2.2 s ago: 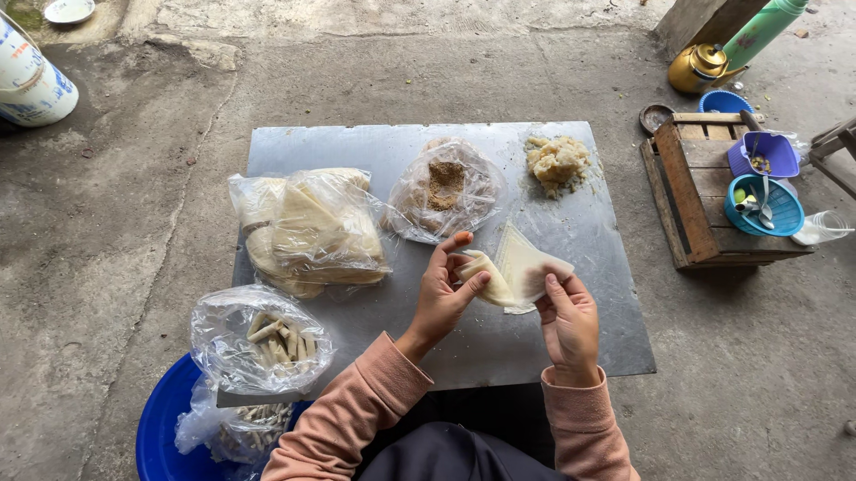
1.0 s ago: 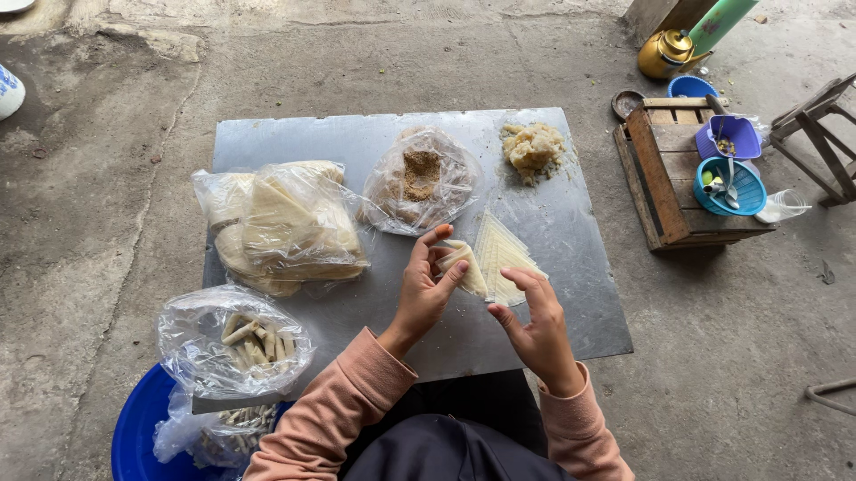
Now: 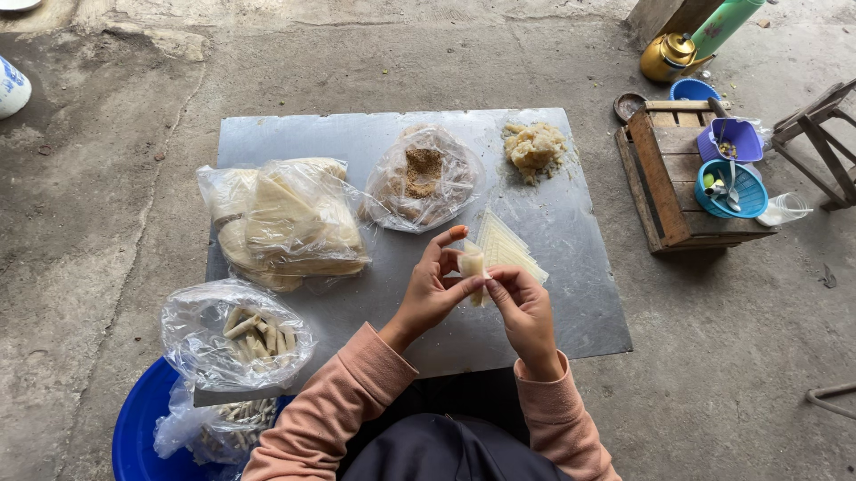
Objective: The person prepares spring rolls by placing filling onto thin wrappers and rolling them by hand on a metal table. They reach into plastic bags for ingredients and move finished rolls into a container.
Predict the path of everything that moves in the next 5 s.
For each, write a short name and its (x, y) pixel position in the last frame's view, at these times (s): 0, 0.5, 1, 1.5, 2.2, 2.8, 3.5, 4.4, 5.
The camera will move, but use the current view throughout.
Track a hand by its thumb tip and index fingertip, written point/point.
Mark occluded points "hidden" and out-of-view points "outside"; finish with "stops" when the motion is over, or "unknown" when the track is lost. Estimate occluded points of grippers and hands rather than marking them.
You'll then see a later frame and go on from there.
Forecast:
small bunch of thin wrappers: (473, 270) (471, 266) (459, 260) (462, 260) (473, 260) (469, 268) (470, 269) (460, 263) (463, 265)
thin triangular wrapper: hidden (529, 260) (522, 272) (522, 279) (527, 272) (527, 272) (527, 272) hidden hidden
left hand: (480, 281)/(464, 228) (468, 267)/(453, 223) (462, 259)/(443, 219) (465, 261)/(447, 221) (473, 270)/(459, 224) (481, 278)/(458, 225) (473, 272)/(460, 227) (460, 258)/(442, 219) (463, 260)/(445, 220)
right hand: (490, 284)/(486, 275) (546, 261)/(545, 251) (533, 284)/(520, 281) (532, 292)/(519, 288) (481, 277)/(484, 264) (488, 280)/(481, 269) (478, 287)/(480, 275) (539, 295)/(528, 288) (530, 311)/(523, 299)

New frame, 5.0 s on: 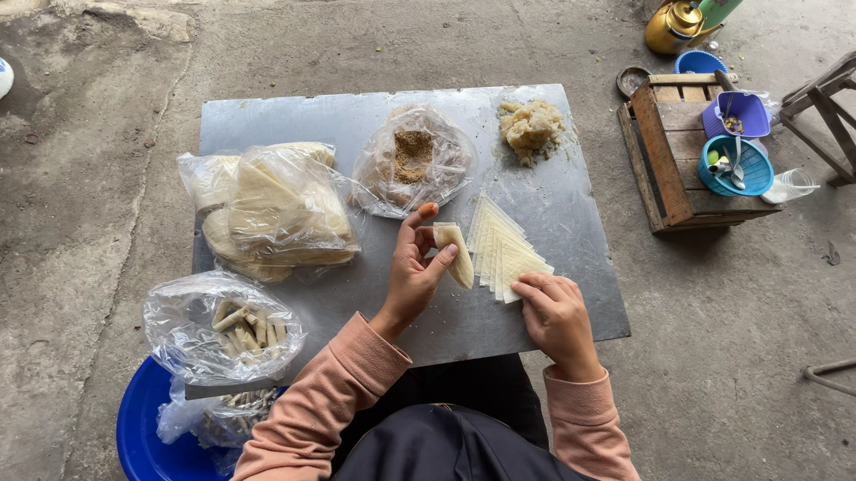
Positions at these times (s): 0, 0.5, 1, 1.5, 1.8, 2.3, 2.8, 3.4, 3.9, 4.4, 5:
small bunch of thin wrappers: (455, 253) (470, 252) (464, 255) (458, 254) (462, 256) (471, 257) (479, 271) (466, 255) (466, 255) (493, 290) (447, 284)
thin triangular wrapper: hidden hidden (536, 246) (524, 272) (528, 277) (524, 278) hidden hidden hidden hidden hidden
thin triangular wrapper: hidden hidden hidden hidden hidden hidden (498, 264) (526, 283) (529, 286) (543, 283) hidden
left hand: (454, 248)/(436, 207) (473, 269)/(462, 223) (455, 250)/(443, 214) (453, 246)/(440, 211) (455, 248)/(442, 211) (459, 251)/(449, 214) (469, 263)/(460, 221) (458, 252)/(444, 213) (458, 251)/(443, 212) (497, 289)/(479, 243) (441, 288)/(415, 249)
right hand: (524, 298)/(517, 286) (466, 290)/(479, 266) (551, 251)/(549, 244) (534, 286)/(521, 284) (538, 292)/(525, 291) (516, 281)/(513, 269) (501, 270)/(498, 260) (539, 296)/(528, 294) (538, 299)/(528, 296) (499, 305)/(496, 279) (557, 292)/(545, 292)

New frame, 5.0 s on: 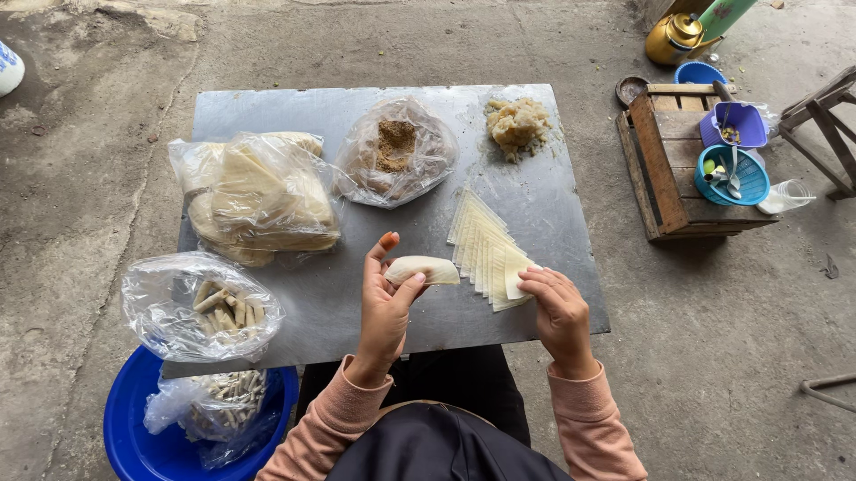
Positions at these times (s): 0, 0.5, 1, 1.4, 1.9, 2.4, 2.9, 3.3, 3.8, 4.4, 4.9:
small bunch of thin wrappers: (423, 270) (435, 277) (474, 292) (521, 280) (512, 289) (516, 290) (513, 284) stops
left hand: (418, 275)/(395, 237) (433, 281)/(412, 242) (477, 301)/(455, 252) (511, 307)/(494, 267) (511, 307)/(494, 259) (513, 308)/(496, 260) (511, 308)/(484, 259) (513, 289)/(453, 232) (520, 286)/(456, 228) (513, 284)/(456, 227) (514, 282)/(456, 226)
right hand: (533, 283)/(521, 282) (529, 297)/(517, 296) (533, 305)/(514, 287) (549, 278)/(539, 269) (535, 272)/(532, 265) (536, 274)/(533, 267) (546, 267)/(544, 256) (539, 165)/(506, 144) (532, 159)/(513, 157) (530, 261)/(497, 260) (544, 248)/(499, 257)

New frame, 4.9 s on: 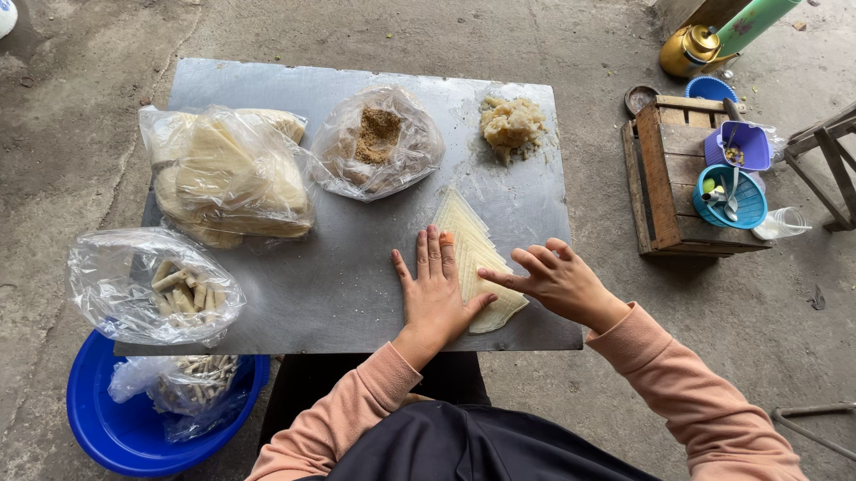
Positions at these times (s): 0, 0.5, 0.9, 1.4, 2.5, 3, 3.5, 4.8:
right hand: (528, 265)/(479, 270) (516, 250)/(476, 267) (506, 226)/(466, 242) (493, 190)/(454, 199) (540, 179)/(510, 155) (515, 227)/(468, 220) (507, 211)/(465, 214) (534, 182)/(495, 176)

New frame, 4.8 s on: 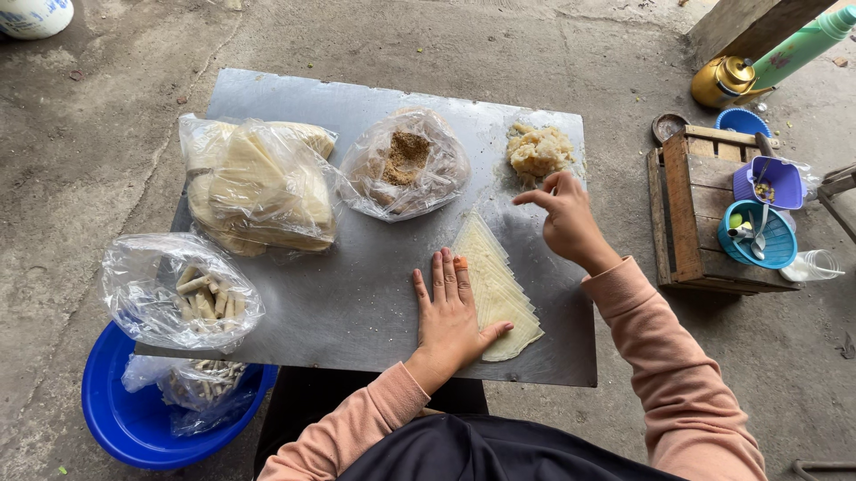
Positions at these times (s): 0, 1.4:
left hand: (511, 326)/(455, 258) (497, 349)/(453, 272)
right hand: (556, 213)/(516, 204) (525, 328)/(502, 331)

